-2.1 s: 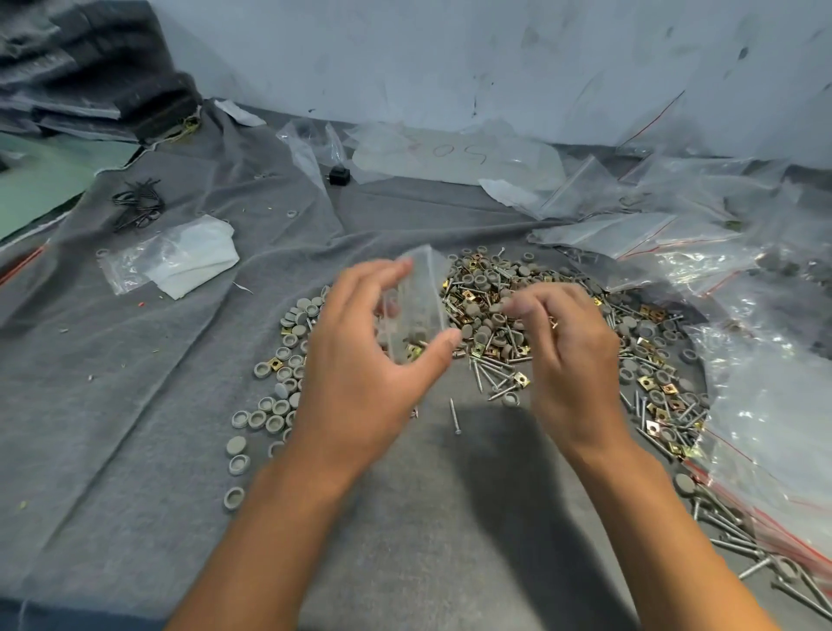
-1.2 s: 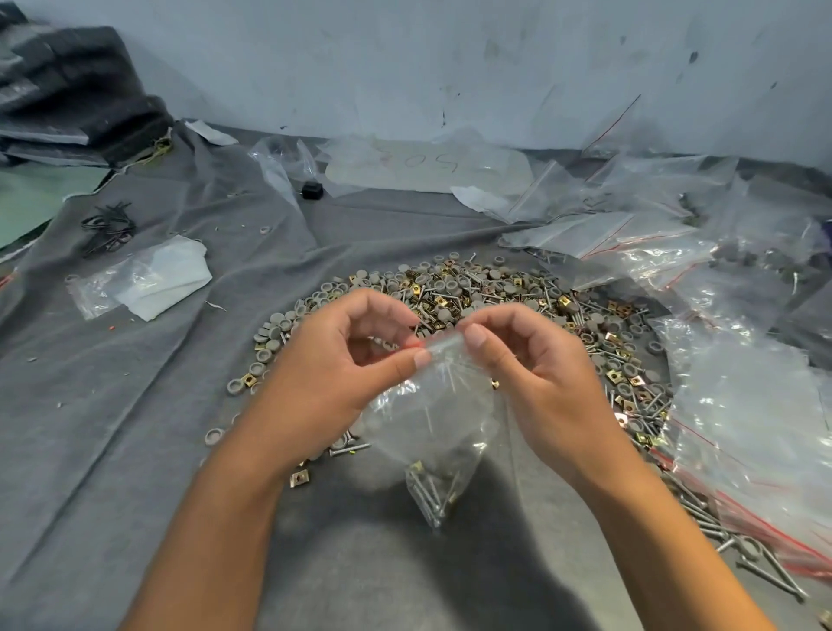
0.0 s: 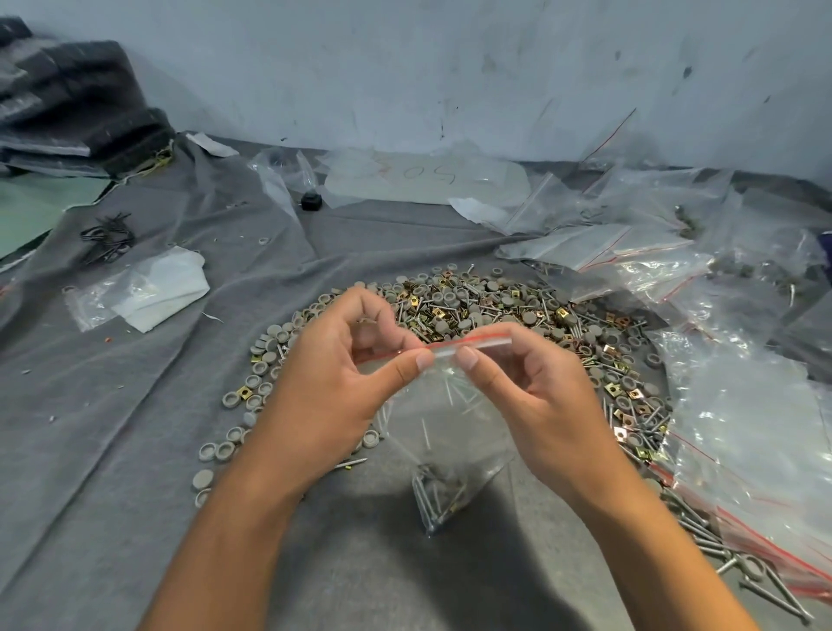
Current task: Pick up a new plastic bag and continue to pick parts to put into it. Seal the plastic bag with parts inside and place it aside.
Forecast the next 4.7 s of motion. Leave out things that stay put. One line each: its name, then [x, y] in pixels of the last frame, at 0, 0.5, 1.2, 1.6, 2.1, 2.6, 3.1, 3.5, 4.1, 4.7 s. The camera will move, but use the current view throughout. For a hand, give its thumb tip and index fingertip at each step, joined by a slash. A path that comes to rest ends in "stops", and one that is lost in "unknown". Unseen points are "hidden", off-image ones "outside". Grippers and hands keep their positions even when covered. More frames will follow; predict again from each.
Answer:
clear zip bag with red seal: [445, 432] [473, 402] [482, 406] [462, 387] [574, 197] [574, 197] [574, 197] [574, 197] [574, 197] hidden
clear zip bag with red seal: hidden hidden hidden hidden hidden [744, 433] [744, 433] [726, 429] [435, 302] [391, 350]
left hand: [437, 354]/[397, 335] [429, 344]/[364, 325] [472, 348]/[393, 328] [416, 335]/[375, 314] [376, 299]/[366, 259] [400, 303]/[392, 271] [415, 309]/[406, 272] [421, 314]/[412, 278] [439, 317]/[445, 312] [401, 371]/[397, 350]
right hand: [460, 352]/[448, 349] [483, 340]/[494, 327] [472, 358]/[511, 310] [451, 327]/[457, 282] [657, 211]/[659, 209] [762, 464]/[780, 453] [733, 473]/[737, 436] [736, 414]/[721, 390] [495, 320]/[485, 298] [392, 337]/[410, 322]

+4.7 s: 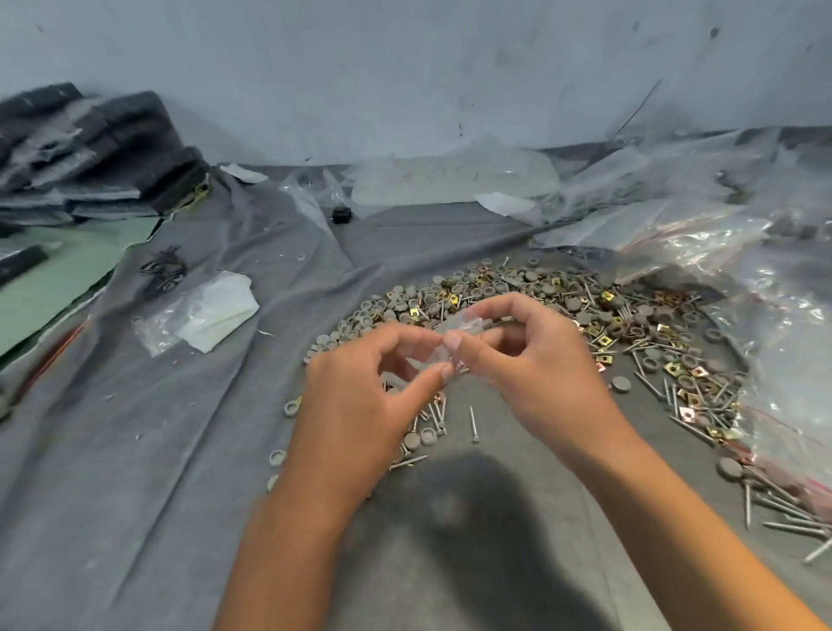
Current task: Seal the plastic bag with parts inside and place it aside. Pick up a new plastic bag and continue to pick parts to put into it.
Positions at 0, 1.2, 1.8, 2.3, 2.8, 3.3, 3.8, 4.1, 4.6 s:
clear zip bag with red seal: [445, 346] [367, 374] [400, 382] [404, 380] [408, 384] [361, 359] [369, 358] [370, 362] [414, 384]
silver screw: [473, 424] [443, 415] [417, 366] [424, 372] [428, 370] hidden hidden hidden hidden
small bunch of silver screws: hidden hidden hidden hidden hidden [427, 438] [426, 414] [449, 401] [437, 387]
left hand: [457, 366]/[451, 346] [392, 400]/[384, 352] [420, 405]/[407, 360] [423, 403]/[407, 347] [426, 401]/[412, 348] [372, 365]/[356, 333] [385, 369]/[364, 329] [390, 373]/[368, 331] [429, 405]/[413, 348]
right hand: [444, 334]/[460, 317] [453, 412]/[464, 412] [414, 373]/[429, 374] [418, 385]/[434, 382] [414, 382]/[411, 362] [430, 428]/[420, 430] [425, 411]/[433, 403] [459, 398]/[471, 396] [436, 393]/[442, 386]

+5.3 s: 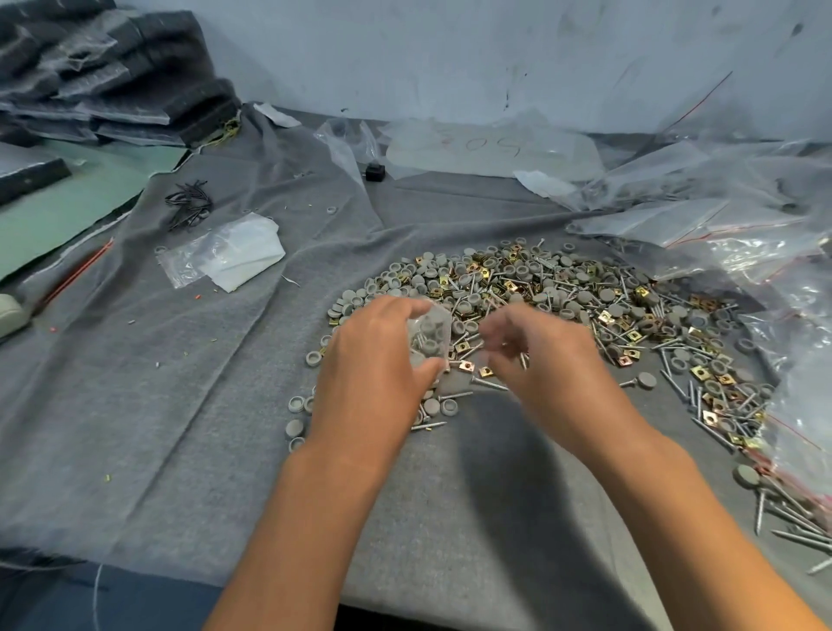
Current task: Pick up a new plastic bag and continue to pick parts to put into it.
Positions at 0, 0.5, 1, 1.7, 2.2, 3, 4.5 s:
clear zip bag with red seal: [430, 334] [432, 343] [360, 305] [387, 340] [385, 340] [399, 344] [385, 337]
left hand: [446, 360]/[428, 296] [452, 363]/[442, 307] [382, 320]/[360, 273] [406, 363]/[390, 307] [405, 363]/[388, 304] [417, 370]/[404, 310] [401, 360]/[385, 304]
right hand: [481, 355]/[476, 340] [444, 341]/[440, 329] [428, 395]/[426, 388] [422, 355]/[423, 340] [420, 400]/[424, 392] [443, 398]/[447, 386] [423, 415]/[404, 401]

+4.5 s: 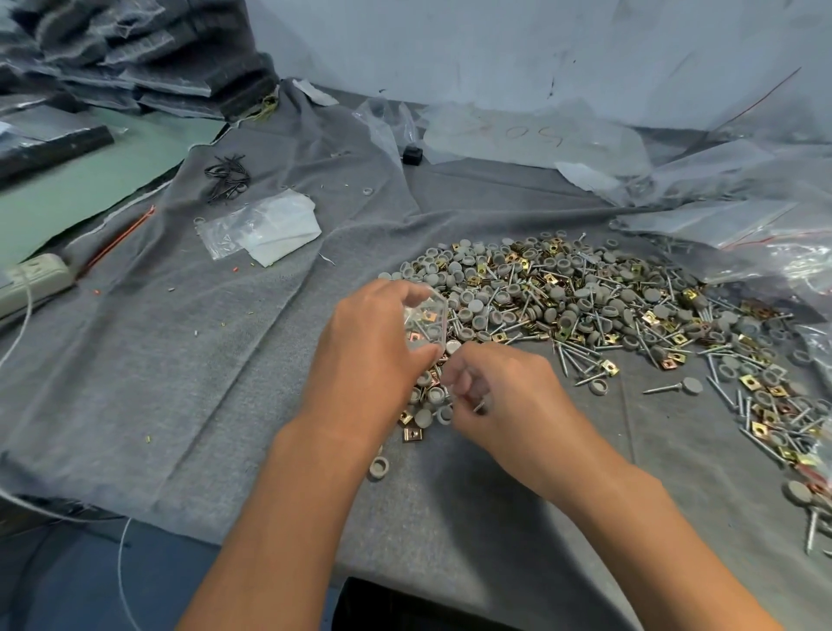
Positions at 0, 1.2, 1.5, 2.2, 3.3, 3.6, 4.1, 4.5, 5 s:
square brass clip nut: [412, 433] [412, 433] [415, 435] [447, 313] hidden hidden hidden hidden hidden
square brass clip nut: hidden hidden hidden [424, 398] [419, 402] [445, 308] hidden hidden hidden
left hand: [441, 346]/[428, 288] [446, 344]/[443, 296] [436, 338]/[421, 278] [446, 349]/[439, 290] [436, 342]/[426, 281] [444, 348]/[433, 287] [432, 339]/[421, 278] [440, 340]/[430, 284] [431, 335]/[418, 274]
right hand: [460, 403]/[442, 387] [442, 328]/[443, 306] [400, 451]/[408, 424] [445, 323]/[455, 313] [408, 404]/[417, 393] [452, 315]/[453, 298] [404, 411]/[407, 398] [441, 325]/[439, 313] [417, 389]/[421, 366]

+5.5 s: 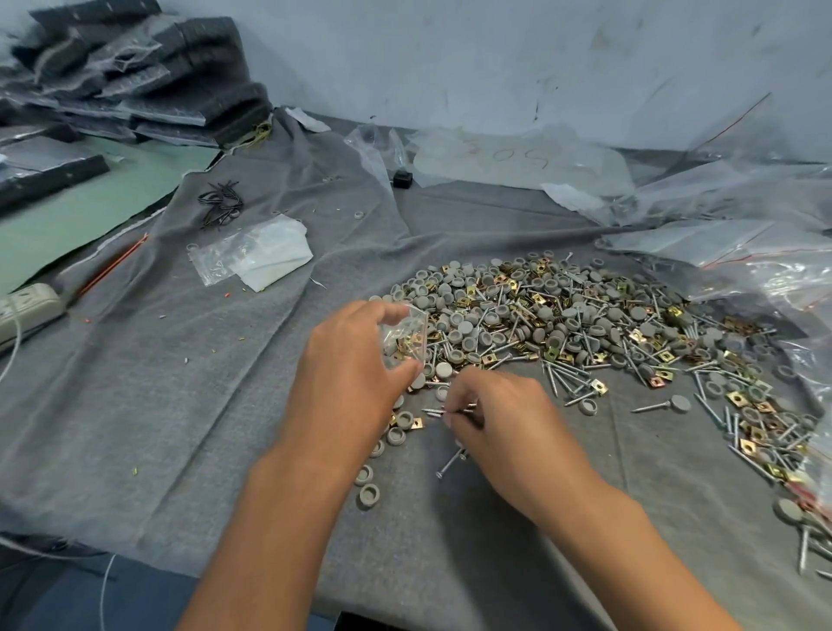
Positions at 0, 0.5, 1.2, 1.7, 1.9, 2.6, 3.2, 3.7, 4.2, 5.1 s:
clear zip bag with red seal: [404, 338] [442, 360] [418, 339] [429, 346] [430, 362] [526, 396] [565, 375] [672, 385] [681, 399] [676, 388]
left hand: [423, 361]/[411, 301] [457, 379]/[451, 323] [433, 359]/[424, 306] [443, 370]/[441, 318] [446, 381]/[453, 331] [489, 332]/[471, 297] [576, 337]/[544, 291] [679, 364]/[642, 312] [639, 379]/[598, 324] [691, 365]/[614, 317]
right hand: [454, 409]/[452, 404] [455, 354]/[463, 351] [429, 406]/[431, 388] [467, 350]/[462, 353] [442, 359]/[441, 347] [563, 319]/[574, 299] [625, 335]/[609, 332] [704, 346]/[673, 353] [713, 358]/[689, 361] [682, 357]/[712, 318]

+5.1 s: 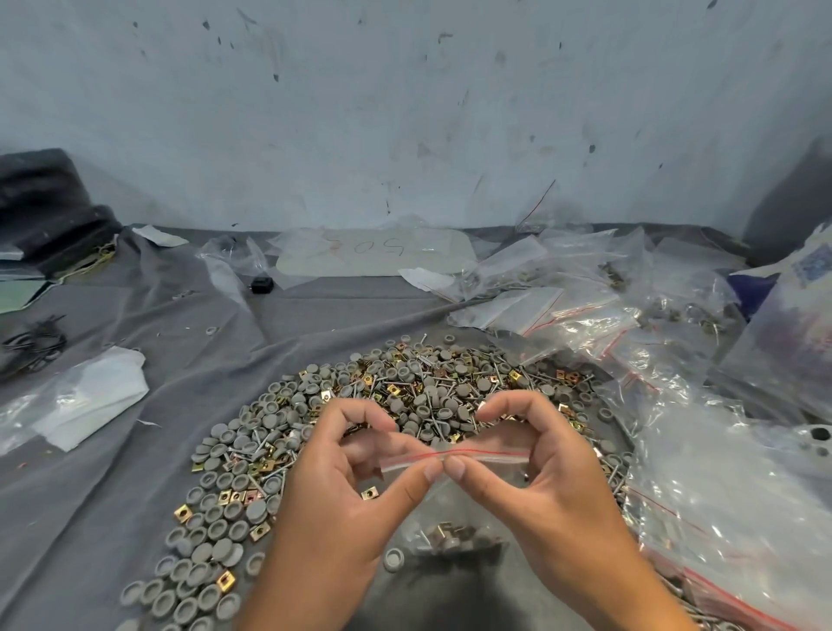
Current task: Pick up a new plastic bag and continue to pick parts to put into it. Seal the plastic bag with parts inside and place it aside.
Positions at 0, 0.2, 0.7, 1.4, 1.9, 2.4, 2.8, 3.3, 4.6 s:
clear zip bag with red seal: hidden hidden hidden hidden [702, 461] [402, 442] [376, 431] [425, 422] [303, 371]
left hand: [452, 476]/[392, 435] [446, 491]/[385, 443] [431, 479]/[413, 416] [345, 403]/[346, 373] [407, 423]/[398, 395] [364, 409]/[375, 404] [331, 410]/[341, 416] [446, 468]/[423, 448] [252, 404]/[279, 384]
right hand: [447, 467]/[475, 417] [480, 462]/[480, 406] [473, 468]/[469, 413] [639, 397]/[642, 383] [745, 407]/[728, 416] [473, 486]/[460, 445] [429, 465]/[419, 472] [416, 433]/[410, 452] [429, 488]/[433, 483]

